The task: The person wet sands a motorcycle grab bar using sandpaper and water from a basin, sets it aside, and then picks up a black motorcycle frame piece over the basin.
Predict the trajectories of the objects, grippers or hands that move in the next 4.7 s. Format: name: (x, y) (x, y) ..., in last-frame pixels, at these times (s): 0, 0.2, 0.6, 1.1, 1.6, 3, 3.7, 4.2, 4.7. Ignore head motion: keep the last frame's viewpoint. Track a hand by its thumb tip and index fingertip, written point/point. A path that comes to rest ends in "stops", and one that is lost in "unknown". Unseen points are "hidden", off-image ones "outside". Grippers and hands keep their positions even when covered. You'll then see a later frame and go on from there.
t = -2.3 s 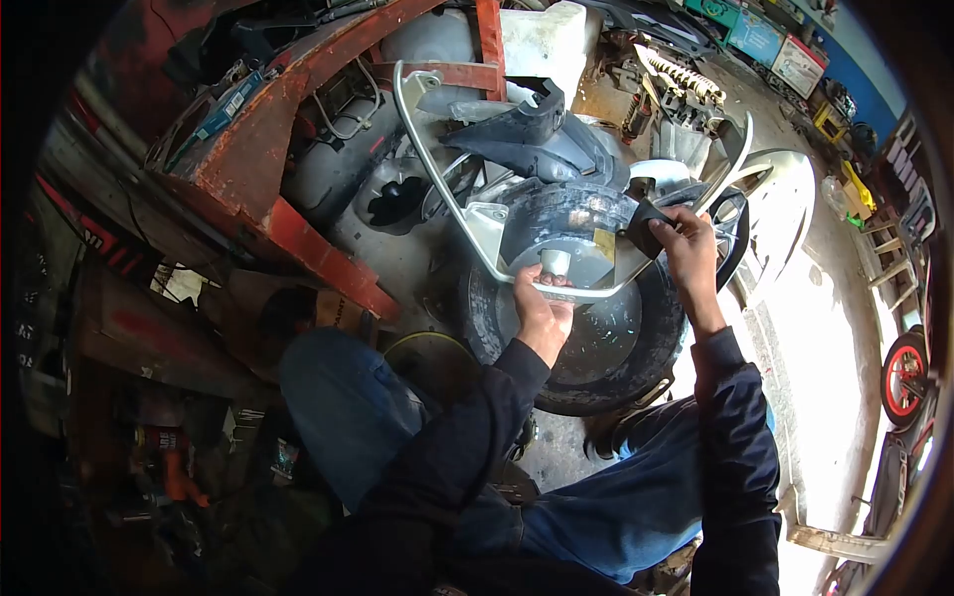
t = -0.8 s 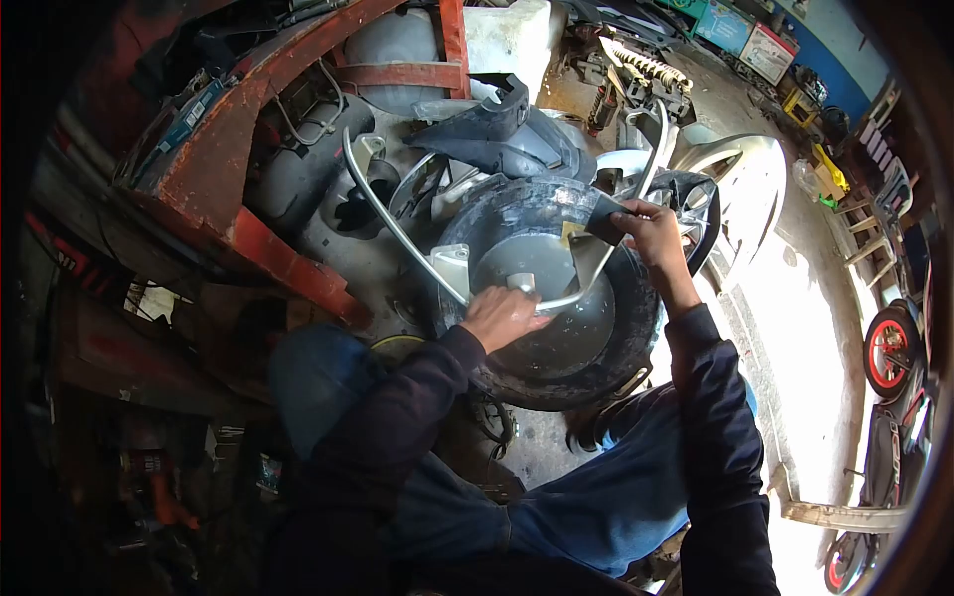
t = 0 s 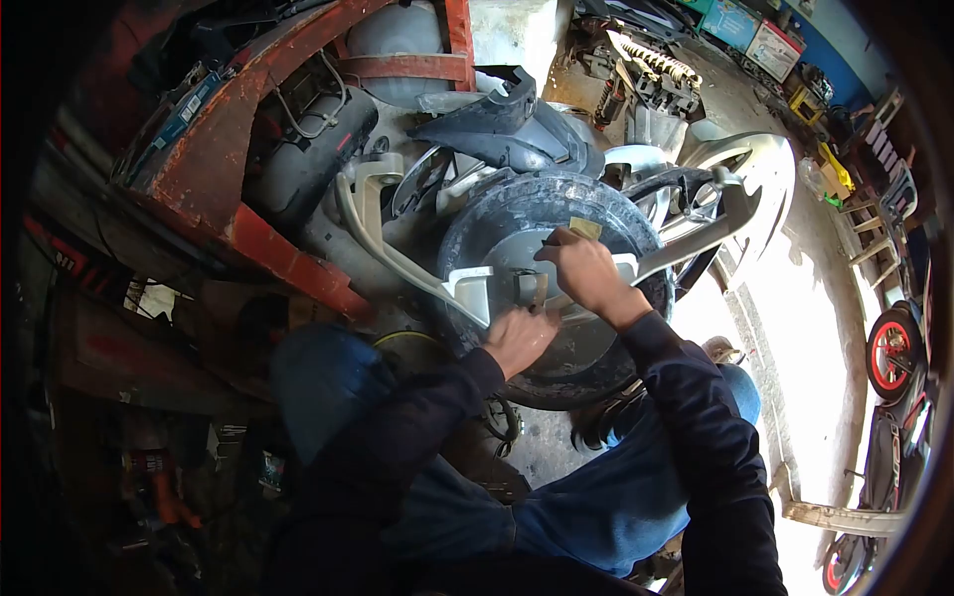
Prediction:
silver motorcycle grab bar: (531, 289) (535, 298) (542, 306) (546, 311) (548, 313) (545, 322) (553, 297) (553, 269) (531, 266)
dark sandpaper piece: (553, 243) (543, 255) (536, 271) (550, 281) (552, 285) (571, 259) (576, 271) (580, 283) (566, 280)
left hand: (549, 331)/(539, 321) (555, 341)/(549, 331) (548, 347)/(550, 337) (547, 352)/(552, 340) (549, 353)/(551, 345) (548, 354)/(542, 348) (556, 307)/(541, 291) (568, 355)/(571, 306) (547, 368)/(563, 319)
right hand: (558, 260)/(544, 256) (548, 266)/(535, 259) (537, 284)/(530, 282) (551, 269)/(547, 267) (552, 272)/(555, 272) (567, 269)/(573, 267) (568, 309)/(568, 291) (587, 273)/(588, 265) (567, 277)/(566, 255)

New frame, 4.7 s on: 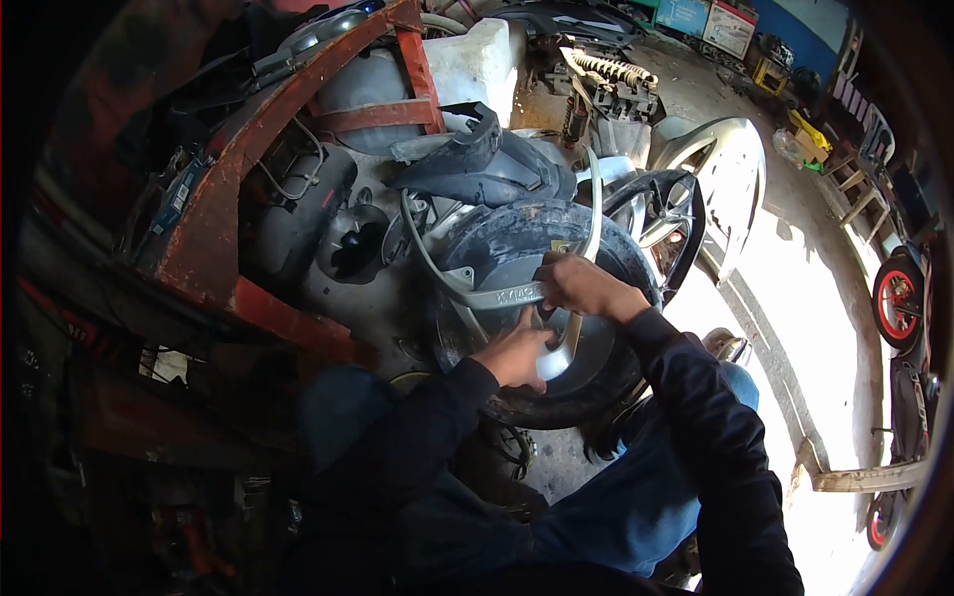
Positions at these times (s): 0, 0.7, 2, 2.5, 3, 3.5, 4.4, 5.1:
silver motorcycle grab bar: (511, 298) (506, 249) (485, 159) stops
dark sandpaper piece: (546, 305) (575, 214) (564, 220) (557, 218) (556, 222) (560, 229) hidden (541, 345)
left hand: (540, 391)/(549, 343) (518, 342)/(529, 297) (525, 208)/(522, 178) (524, 194)/(513, 172) (531, 200)/(522, 173) (524, 208)/(518, 172) (517, 370)/(519, 364) (532, 348)/(525, 348)
right hand: (546, 303)/(542, 282) (587, 229)/(588, 216) (562, 234)/(568, 230) (557, 233)/(563, 228) (557, 238)/(562, 231) (561, 245)/(566, 238) (552, 340)/(553, 327) (546, 341)/(543, 336)

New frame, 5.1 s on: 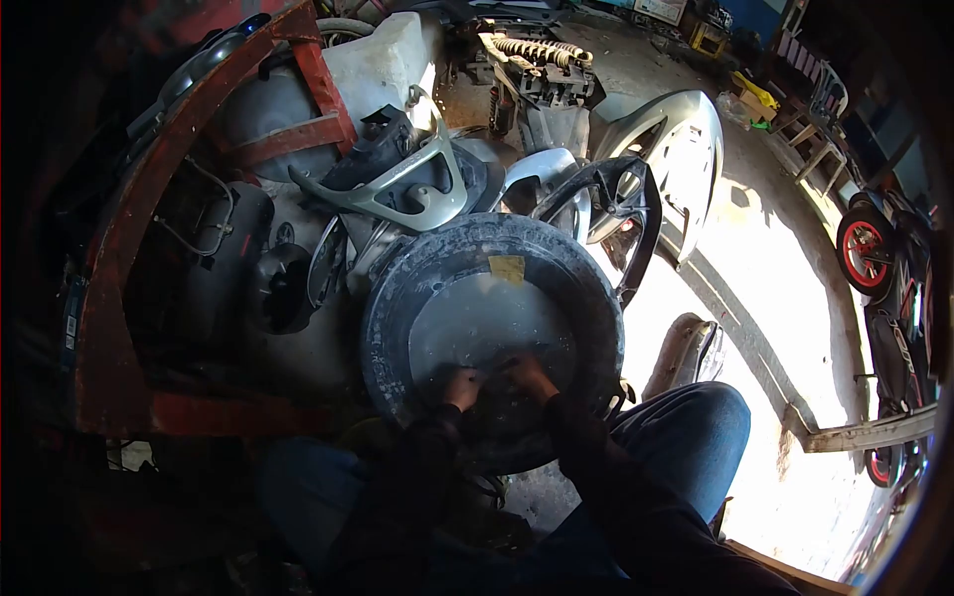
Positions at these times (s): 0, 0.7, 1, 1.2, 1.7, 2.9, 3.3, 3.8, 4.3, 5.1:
dark sandpaper piece: (495, 372) (503, 372) (471, 369) (483, 377) (492, 371) (490, 368) (481, 373) (499, 354) (586, 289) (633, 285)
black motorcycle frame piece: (619, 182) (619, 182) (619, 182) (619, 182) (619, 182) (619, 182) (623, 184) (631, 205) (677, 241) (685, 304)
left hand: (486, 378)/(478, 377) (484, 376)/(468, 365) (473, 377)/(459, 365) (473, 383)/(464, 366) (482, 379)/(471, 365) (495, 375)/(486, 365) (482, 378)/(477, 372) (501, 362)/(493, 355) (586, 298)/(577, 284) (630, 294)/(627, 280)
right hand: (499, 369)/(495, 363) (510, 368)/(514, 362) (522, 376)/(524, 369) (528, 372)/(529, 367) (511, 370)/(512, 363) (558, 288)/(562, 281) (623, 256)/(650, 252) (629, 267)/(631, 273) (670, 301)/(670, 312) (661, 347)/(652, 355)

